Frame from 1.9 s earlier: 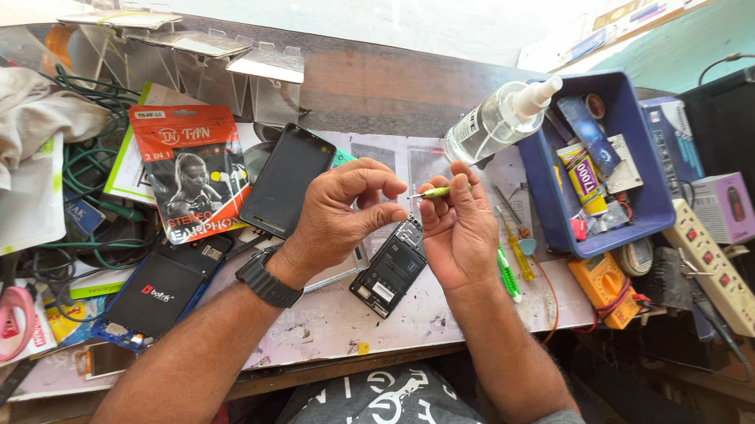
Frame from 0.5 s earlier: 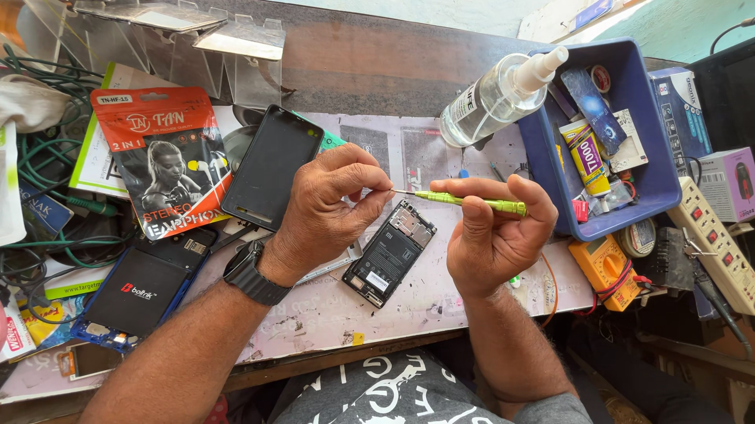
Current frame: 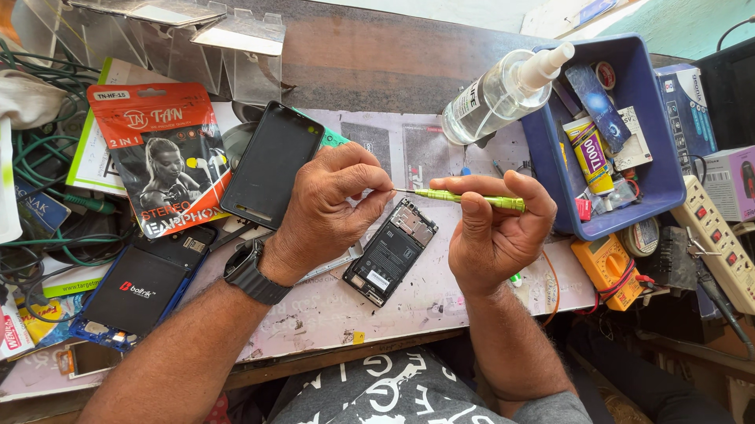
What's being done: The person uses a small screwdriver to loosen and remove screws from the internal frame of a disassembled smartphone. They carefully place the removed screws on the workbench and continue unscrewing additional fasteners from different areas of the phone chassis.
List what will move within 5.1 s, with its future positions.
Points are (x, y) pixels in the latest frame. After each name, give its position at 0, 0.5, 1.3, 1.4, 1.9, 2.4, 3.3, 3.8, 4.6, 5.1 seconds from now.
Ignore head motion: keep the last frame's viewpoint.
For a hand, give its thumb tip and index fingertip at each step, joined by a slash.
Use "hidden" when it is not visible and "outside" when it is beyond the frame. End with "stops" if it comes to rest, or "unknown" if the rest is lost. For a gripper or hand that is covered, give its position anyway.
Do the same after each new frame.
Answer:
small green screwdriver: (461, 198) (461, 197) (453, 196) (452, 196) (449, 195) (436, 199) (440, 201) (441, 203) (442, 196) (438, 196)
left hand: (393, 196)/(389, 192) (394, 197)/(389, 193) (390, 241)/(391, 221) stops
right hand: (472, 199)/(510, 176) (471, 197)/(507, 175) (445, 199)/(467, 176) (445, 199)/(468, 175) (442, 198)/(462, 173) (434, 199)/(440, 167) (425, 198)/(426, 169) (424, 198)/(432, 176) (422, 200)/(437, 160) (426, 199)/(439, 165)

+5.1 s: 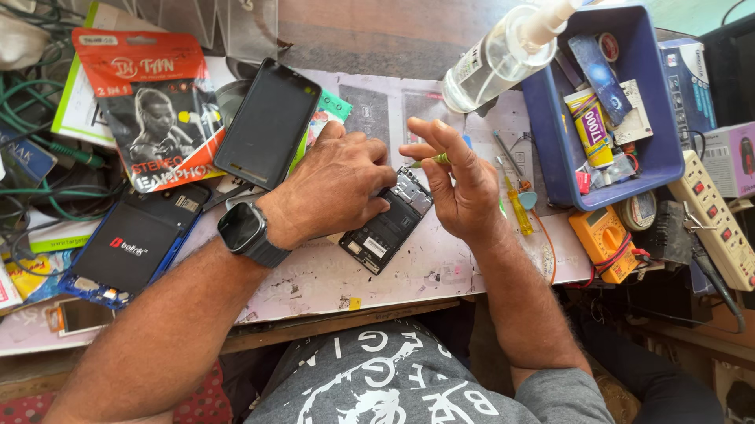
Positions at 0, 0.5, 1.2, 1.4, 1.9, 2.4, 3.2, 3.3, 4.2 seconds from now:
small green screwdriver: (436, 159) (439, 156) (433, 159) (420, 162) (392, 218) (304, 223) (389, 188) (393, 181) (393, 181)
left hand: (385, 210)/(387, 190) (386, 210)/(387, 189) (382, 208)/(380, 191) (395, 151)/(381, 152) (315, 75)/(291, 103) (313, 69)/(288, 95) (353, 136)/(358, 125) (360, 154)/(369, 145) (331, 199)/(334, 186)
right hand: (424, 162)/(439, 127) (426, 151)/(438, 128) (428, 155)/(447, 126) (426, 163)/(443, 131) (408, 214)/(425, 187) (318, 224)/(322, 193) (400, 182)/(420, 147) (403, 174)/(422, 139) (406, 174)/(420, 142)

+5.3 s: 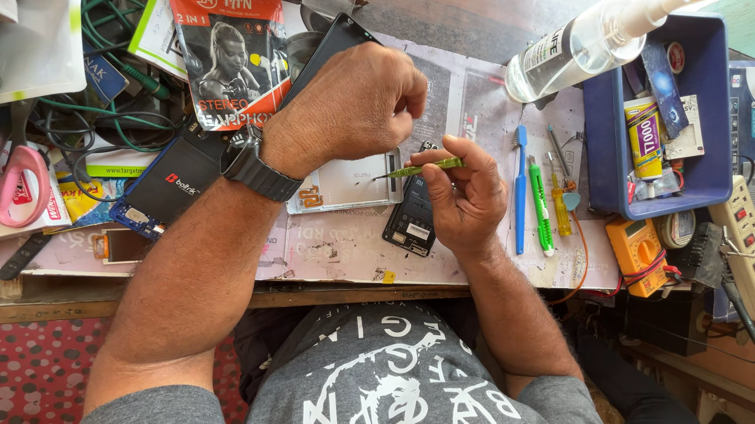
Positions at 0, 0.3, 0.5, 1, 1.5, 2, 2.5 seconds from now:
small green screwdriver: (421, 168) (435, 165) (464, 156) (472, 152) (483, 153) stops
left hand: (401, 114)/(412, 114) (403, 127)/(414, 126) (392, 154)/(413, 150) (399, 163)/(406, 158) (407, 156)/(411, 154) stops
right hand: (429, 170)/(448, 142) (446, 166)/(469, 138) (480, 153)/(509, 128) (489, 151)/(517, 123) (501, 151)/(533, 125) (508, 155)/(542, 131) (507, 155)/(543, 129)

